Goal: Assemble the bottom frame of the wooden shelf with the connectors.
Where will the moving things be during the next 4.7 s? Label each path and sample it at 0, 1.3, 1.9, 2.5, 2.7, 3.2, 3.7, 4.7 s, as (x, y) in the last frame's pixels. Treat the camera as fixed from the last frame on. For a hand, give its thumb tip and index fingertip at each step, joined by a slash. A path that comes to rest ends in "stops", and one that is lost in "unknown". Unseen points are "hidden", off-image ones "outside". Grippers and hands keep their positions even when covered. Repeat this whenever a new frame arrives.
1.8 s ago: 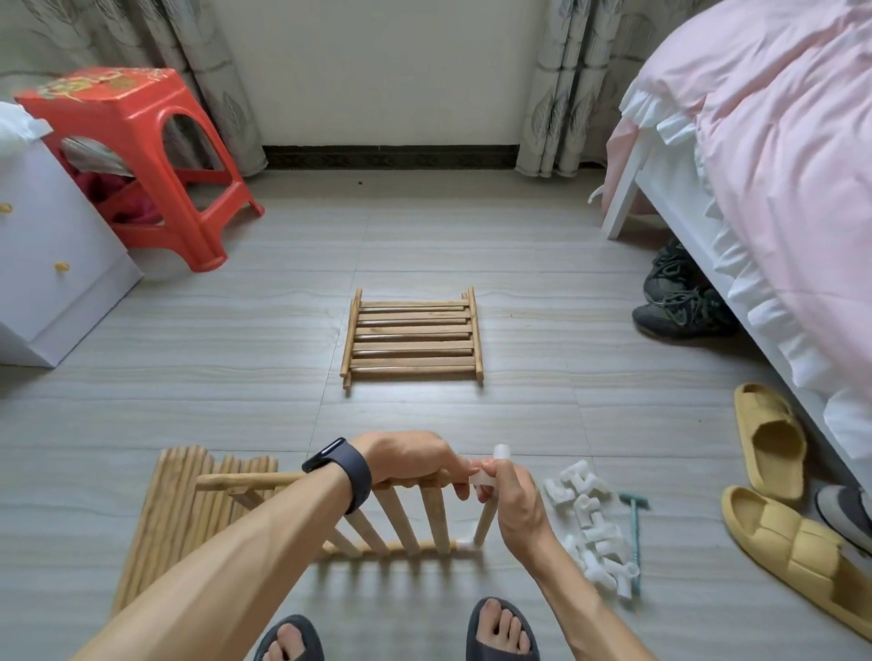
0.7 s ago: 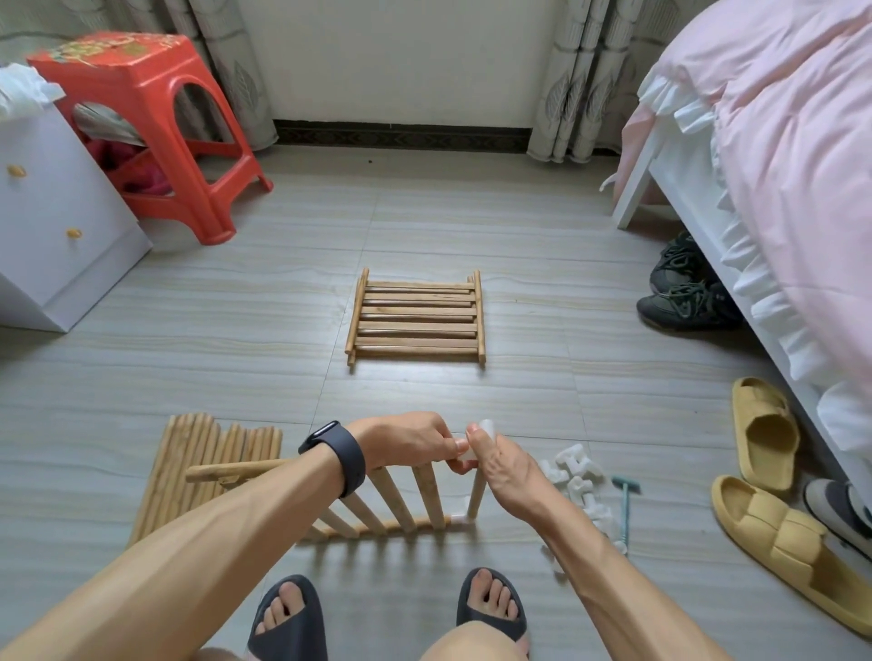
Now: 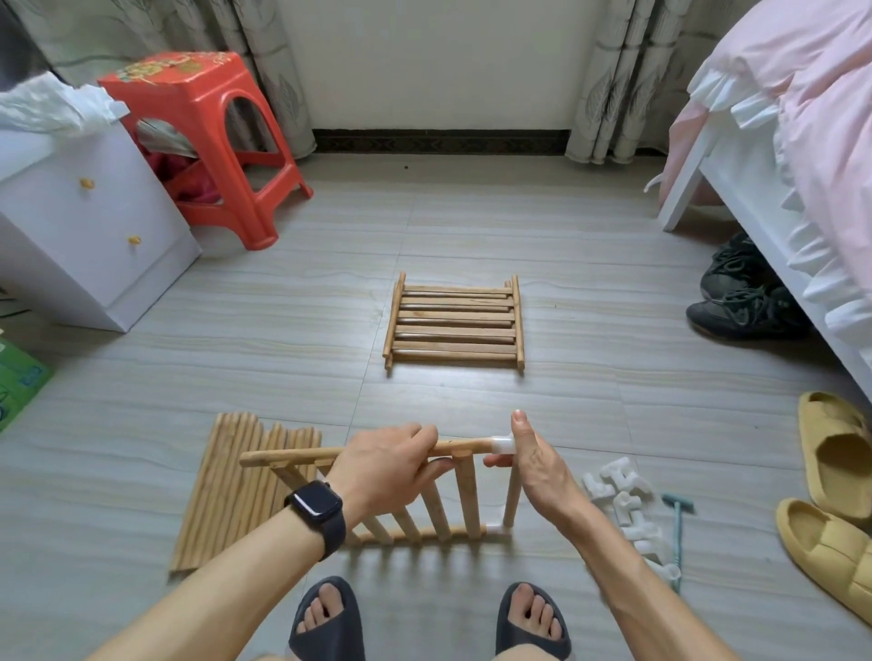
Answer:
slatted wooden shelf panel: (402, 496) (444, 456) (444, 455) (435, 445) (428, 437) (428, 437) (431, 452) (455, 467)
left hand: (454, 458)/(425, 451) (325, 471)/(362, 447) (386, 553)/(394, 494) (363, 519)/(380, 486) (360, 497)/(370, 480) (361, 496)/(365, 493) (371, 504)/(356, 466) (394, 535)/(376, 544)
right hand: (521, 409)/(486, 440) (418, 530)/(412, 520) (472, 562)/(461, 514) (528, 520)/(511, 493) (505, 494)/(500, 483) (504, 486)/(503, 484) (494, 539)/(486, 500) (484, 538)/(489, 525)

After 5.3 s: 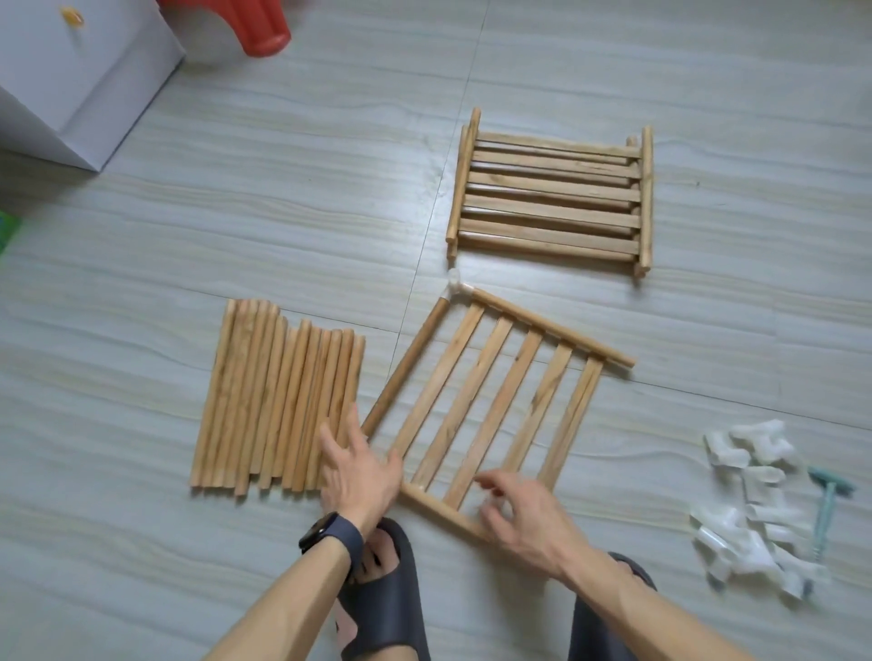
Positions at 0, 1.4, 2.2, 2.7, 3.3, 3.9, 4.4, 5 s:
slatted wooden shelf panel: (500, 405) (537, 404) stops
round wooden rod: hidden (222, 382) (262, 327) (547, 441) (639, 475) (521, 397) (463, 400) (447, 417)
white plastic corner connector: (725, 451) (725, 451) (725, 451) (725, 451) (725, 451) (727, 451) (646, 452) (647, 423)
left hand: (397, 447)/(348, 405) (258, 412)/(242, 374) (222, 398)/(217, 395) (431, 449)/(451, 442) (620, 444)/(598, 452) (478, 356)/(486, 371) (402, 379)/(421, 393) (354, 420)/(377, 419)
right hand: (486, 499)/(474, 471) (468, 429)/(461, 384) (393, 388)/(415, 362) (644, 436)/(626, 447) (722, 517)/(702, 520) (728, 447)/(759, 451) (665, 472)/(659, 462) (667, 469)/(677, 458)

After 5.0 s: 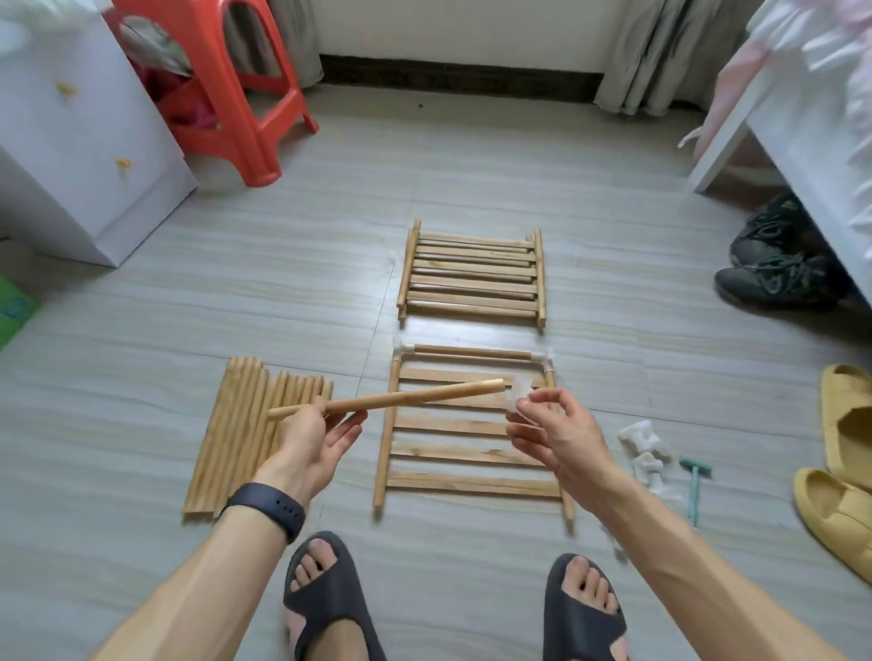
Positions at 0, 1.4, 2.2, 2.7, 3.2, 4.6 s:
round wooden rod: (388, 399) (369, 281) (399, 291) (437, 283) (408, 281) (450, 448)
white plastic corner connector: (522, 395) (648, 265) (668, 268) (707, 264) (660, 257) (545, 521)
left hand: (323, 401)/(339, 403) (238, 276)/(271, 286) (273, 284)/(301, 293) (303, 277)/(325, 287) (284, 267)/(308, 275) (426, 417)/(424, 414)
right hand: (518, 402)/(527, 399) (646, 283)/(654, 249) (660, 259)/(655, 271) (693, 245)/(722, 260) (634, 272)/(623, 270) (619, 541)/(641, 535)

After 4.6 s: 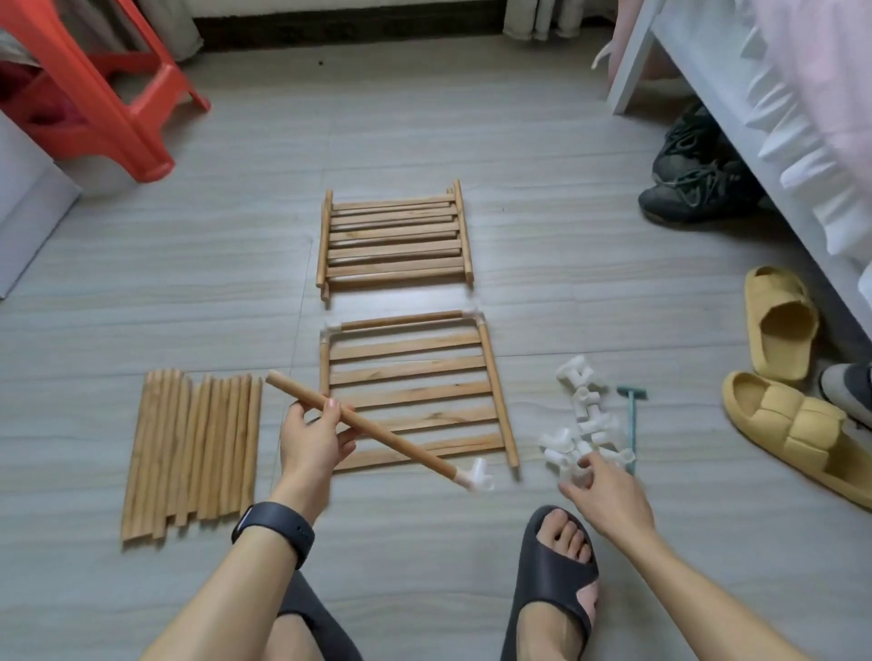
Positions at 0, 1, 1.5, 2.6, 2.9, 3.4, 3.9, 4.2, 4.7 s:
round wooden rod: (365, 427) (265, 415) (267, 523) (263, 539) (261, 364) (192, 335) (339, 446) (399, 504) (418, 519)
white plastic corner connector: (476, 477) (335, 601) outside outside (455, 452) (437, 303) (495, 439) (507, 495) (510, 494)
white plastic corner connector: (578, 474) (439, 280) (289, 262) (252, 221) outside outside (162, 457) (279, 508) (321, 534)
left hand: (332, 401)/(333, 396) (230, 311)/(246, 293) (217, 384)/(245, 360) (260, 371)/(288, 325) (108, 290)/(131, 287) (52, 349)/(98, 339) (260, 448)/(271, 438) (286, 511)/(302, 511) (312, 523)/(321, 524)
right hand: (557, 479)/(580, 468) (444, 290)/(410, 278) (293, 281)/(290, 242) (228, 248)/(244, 204) (218, 237)/(288, 230) (438, 257)/(434, 305) (495, 422)/(484, 435) (510, 485)/(500, 499) (509, 496)/(505, 503)

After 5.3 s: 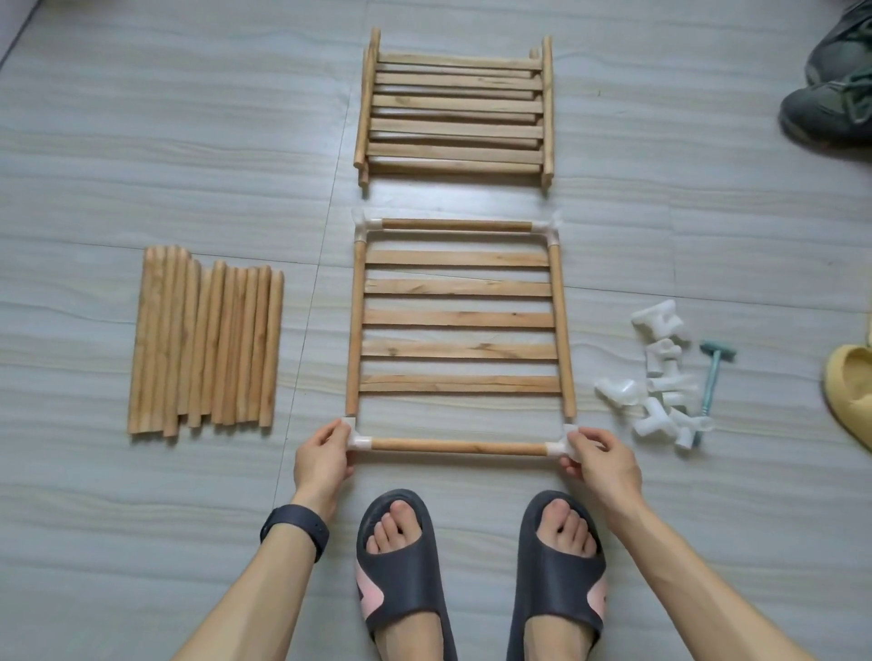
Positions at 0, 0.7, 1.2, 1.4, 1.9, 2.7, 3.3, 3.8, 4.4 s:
slatted wooden shelf panel: (459, 320) (459, 320) (460, 303) (459, 302) (456, 294) (455, 293) (458, 301) (459, 320) (454, 340)
round wooden rod: (459, 447) (465, 433) (467, 421) (465, 418) (463, 404) (463, 401) (466, 409) (460, 433) (457, 452)
white plastic corner connector: (563, 443) (568, 426) (565, 410) (562, 407) (567, 396) hidden hidden hidden hidden
white plastic corner connector: (356, 438) (364, 430) (375, 425) (372, 420) (371, 406) hidden hidden hidden hidden
left hand: (342, 423)/(341, 419) (350, 408)/(352, 407) (362, 392)/(353, 405) (360, 389)/(351, 402) (360, 384)/(345, 380) (360, 395)/(381, 338) (367, 401)/(379, 341) (359, 408)/(376, 367) (352, 437)/(367, 399)
right hand: (570, 434)/(569, 437) (575, 412)/(571, 412) (573, 390)/(571, 395) (569, 389)/(569, 393) (566, 405)/(577, 384) (566, 401)/(548, 348) (565, 401)/(546, 350) (556, 414)/(540, 361) (559, 427)/(546, 403)

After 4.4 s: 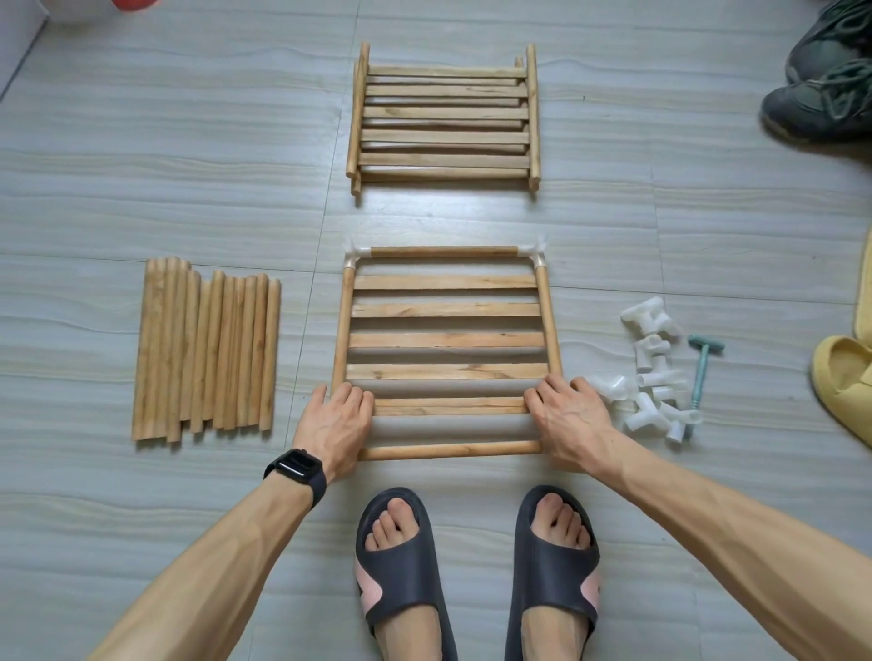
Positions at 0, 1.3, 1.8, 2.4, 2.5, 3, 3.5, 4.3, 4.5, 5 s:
slatted wooden shelf panel: (447, 341) (458, 345) (429, 351) (404, 295) (420, 287) (479, 307) (464, 290) (405, 344) (411, 335) (427, 339)
round wooden rod: (451, 450) (477, 451) (455, 458) hidden hidden hidden hidden (438, 446) (437, 439) (443, 445)
white plastic corner connector: hidden (374, 472) (348, 487) (348, 424) (370, 431) (491, 466) (457, 418) (338, 482) (331, 469) hidden
left hand: (349, 437)/(362, 401) (354, 445)/(378, 397) (330, 414)/(343, 425) (345, 293)/(337, 290) (387, 283)/(371, 273) (488, 321)/(445, 314) (448, 287)/(419, 290) (311, 399)/(319, 405) (311, 387)/(326, 397) (390, 439)/(364, 384)
right hand: (550, 423)/(537, 400) (576, 447)/(560, 402) (548, 444)/(527, 393) (335, 473)/(338, 342) (329, 484)/(331, 349) (456, 467)/(445, 388) (430, 430)/(410, 358) (532, 430)/(500, 370) (532, 401)/(499, 356) (529, 439)/(516, 404)

